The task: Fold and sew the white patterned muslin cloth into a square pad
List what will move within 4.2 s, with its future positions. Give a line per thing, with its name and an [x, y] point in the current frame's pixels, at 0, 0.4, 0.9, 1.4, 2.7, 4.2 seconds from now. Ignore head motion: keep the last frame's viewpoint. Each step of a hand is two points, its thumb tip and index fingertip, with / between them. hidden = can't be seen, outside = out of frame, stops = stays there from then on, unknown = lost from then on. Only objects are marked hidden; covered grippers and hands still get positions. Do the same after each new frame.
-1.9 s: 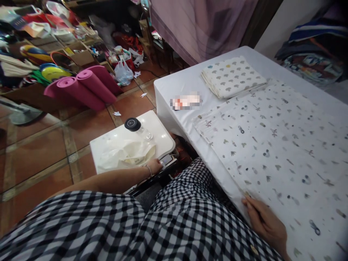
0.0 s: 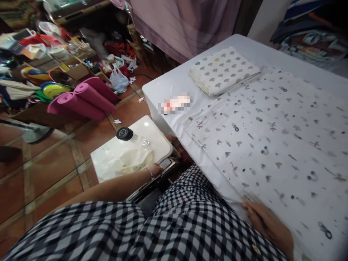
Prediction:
left hand: [165, 169]/[162, 170] [162, 175]/[160, 168] [163, 173]/[161, 169] [161, 173]/[162, 171] [160, 174]/[158, 164] [156, 168]/[155, 171]

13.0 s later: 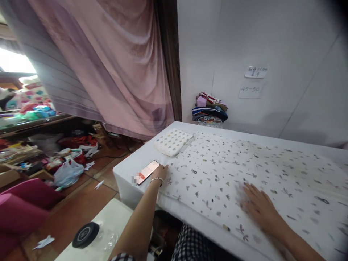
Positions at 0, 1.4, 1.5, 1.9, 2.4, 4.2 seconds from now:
white patterned muslin cloth: [256, 181] [234, 168] [235, 165] [229, 156] [227, 152] [227, 154]
left hand: [168, 166]/[165, 172] [173, 161]/[173, 163] [173, 162]/[173, 164] [173, 163]/[173, 164] [174, 164]/[174, 166] [173, 160]/[174, 164]
right hand: [244, 204]/[241, 188] [198, 156]/[197, 156] [198, 146]/[197, 148] [193, 132]/[193, 134] [194, 135]/[196, 134] [195, 129]/[195, 129]

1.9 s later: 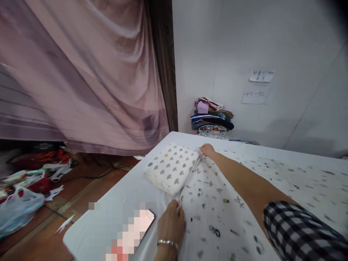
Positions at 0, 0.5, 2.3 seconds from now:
white patterned muslin cloth: [272, 196] [261, 184] [261, 188]
right hand: [200, 148]/[201, 151] [201, 152]/[203, 149] [201, 144]/[201, 143]

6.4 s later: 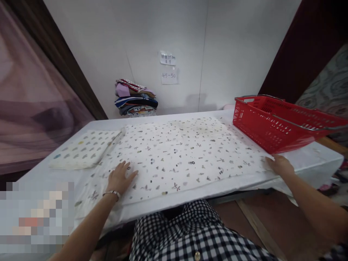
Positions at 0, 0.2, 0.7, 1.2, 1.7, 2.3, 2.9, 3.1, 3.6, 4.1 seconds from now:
left hand: [136, 171]/[130, 164] [157, 186]/[155, 176] [165, 191]/[167, 189] [166, 189]/[168, 187] [165, 190]/[171, 189] [164, 190]/[171, 190] [189, 185]/[190, 183] [205, 185]/[205, 182] [217, 181]/[217, 181] [214, 178]/[214, 178]
right hand: [266, 157]/[268, 158] [246, 163]/[244, 161] [236, 176]/[231, 173] [232, 172]/[229, 172] [233, 174]/[229, 175] [232, 175]/[233, 176] [236, 171]/[229, 170] [237, 170]/[232, 170] [236, 173]/[234, 174] [228, 175]/[225, 174]

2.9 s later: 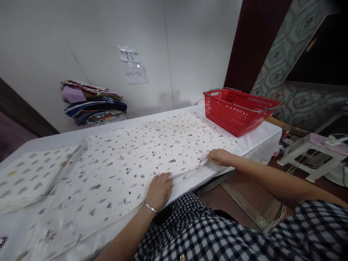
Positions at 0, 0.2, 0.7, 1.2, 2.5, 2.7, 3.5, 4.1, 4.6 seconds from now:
white patterned muslin cloth: [148, 154] [148, 154] [149, 152] [149, 151] [152, 143] [152, 143] [155, 142] [150, 155] [150, 155]
left hand: [172, 185]/[173, 183] [187, 180]/[187, 177] [197, 172]/[198, 173] [194, 171]/[195, 171] [195, 171]/[198, 171] [195, 172]/[198, 171] [197, 172]/[199, 172] [197, 174]/[199, 174] [196, 180]/[199, 174]
right hand: [213, 159]/[207, 160] [213, 158]/[209, 159] [213, 161]/[211, 162] [206, 165]/[204, 165] [242, 143]/[243, 144] [238, 143]/[240, 142] [238, 141]/[240, 141] [217, 143]/[216, 138] [220, 147]/[217, 143]

